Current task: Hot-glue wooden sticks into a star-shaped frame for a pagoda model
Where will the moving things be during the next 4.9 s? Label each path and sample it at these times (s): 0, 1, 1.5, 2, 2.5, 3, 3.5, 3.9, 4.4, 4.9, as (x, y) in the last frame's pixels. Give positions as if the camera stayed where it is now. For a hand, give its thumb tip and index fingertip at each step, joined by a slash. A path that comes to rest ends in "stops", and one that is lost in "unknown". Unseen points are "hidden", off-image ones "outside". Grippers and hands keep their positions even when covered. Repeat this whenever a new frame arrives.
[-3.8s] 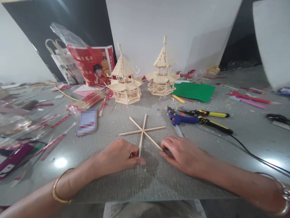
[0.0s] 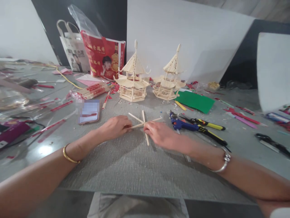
right hand: (146, 131)/(145, 134) (177, 71)/(174, 78) unknown

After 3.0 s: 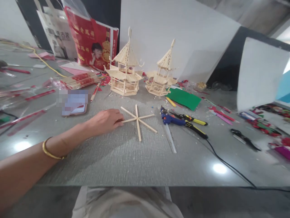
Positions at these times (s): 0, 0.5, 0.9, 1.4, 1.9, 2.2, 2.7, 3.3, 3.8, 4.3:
star-shaped wooden stick frame: (137, 118) (136, 118) (136, 118) (136, 118) (137, 118) (137, 118) (136, 117) (136, 118) (137, 112) (141, 105)
left hand: (123, 122)/(123, 123) (123, 122)/(122, 123) (122, 123)/(122, 124) (122, 122)/(122, 125) (125, 123)/(124, 123) (124, 124)/(125, 124) (123, 123)/(124, 124) (124, 124)/(121, 123) (123, 115)/(122, 117) (116, 109)/(118, 110)

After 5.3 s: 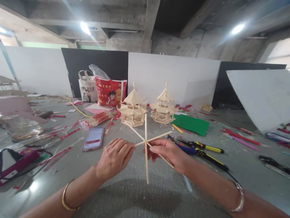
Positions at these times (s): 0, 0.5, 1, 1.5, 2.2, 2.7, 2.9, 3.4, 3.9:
star-shaped wooden stick frame: (146, 141) (146, 143) (146, 144) (145, 155) (146, 157) (146, 156) (147, 156) (148, 158) (148, 159)
blue hot glue gun: (187, 150) (187, 150) (187, 150) (187, 150) (179, 149) (193, 140) (199, 133) (172, 152) (170, 152)
left hand: (132, 148)/(134, 148) (133, 148)/(134, 148) (134, 149)/(135, 149) (135, 155)/(136, 158) (137, 158)/(137, 160) (138, 158)/(136, 161) (138, 157)/(136, 162) (139, 160)/(137, 165) (139, 161)/(137, 166)

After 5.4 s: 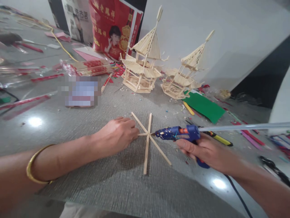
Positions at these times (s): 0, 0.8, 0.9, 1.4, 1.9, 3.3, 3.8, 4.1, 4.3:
blue hot glue gun: (182, 134) (182, 134) (179, 136) (179, 136) (185, 139) hidden (233, 140) (236, 130) (238, 123)
right hand: (177, 141)/(187, 154) (174, 143)/(183, 154) (174, 145)/(180, 153) (174, 146)/(176, 150) (177, 148)/(180, 155) unknown

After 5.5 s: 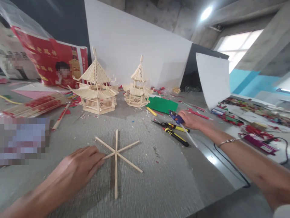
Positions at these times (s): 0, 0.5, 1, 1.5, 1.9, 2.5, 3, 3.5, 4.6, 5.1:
blue hot glue gun: (178, 119) (180, 120) (183, 130) stops
left hand: (103, 161)/(104, 161) (104, 160)/(105, 161) (104, 163)/(103, 165) (95, 162)/(96, 156) (91, 152)/(88, 154) (96, 167)/(94, 167) (97, 167)/(95, 167) (97, 169)/(96, 167) (98, 171)/(95, 169) (94, 158)/(95, 152)
right hand: (180, 122)/(178, 119) (179, 124)/(180, 122) (181, 125)/(179, 121) (121, 123)/(118, 123) (129, 141)/(128, 144) (124, 152)/(123, 153) (121, 154)/(122, 154) (120, 154)/(121, 152) (147, 98)/(144, 98) unknown

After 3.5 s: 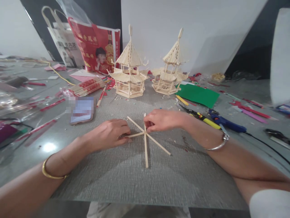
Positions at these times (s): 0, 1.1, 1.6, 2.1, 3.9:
left hand: (130, 138)/(128, 137) (131, 140)/(127, 138) (129, 128)/(128, 124) (126, 118)/(126, 117) unknown
right hand: (148, 131)/(149, 130) (197, 69)/(189, 71) unknown

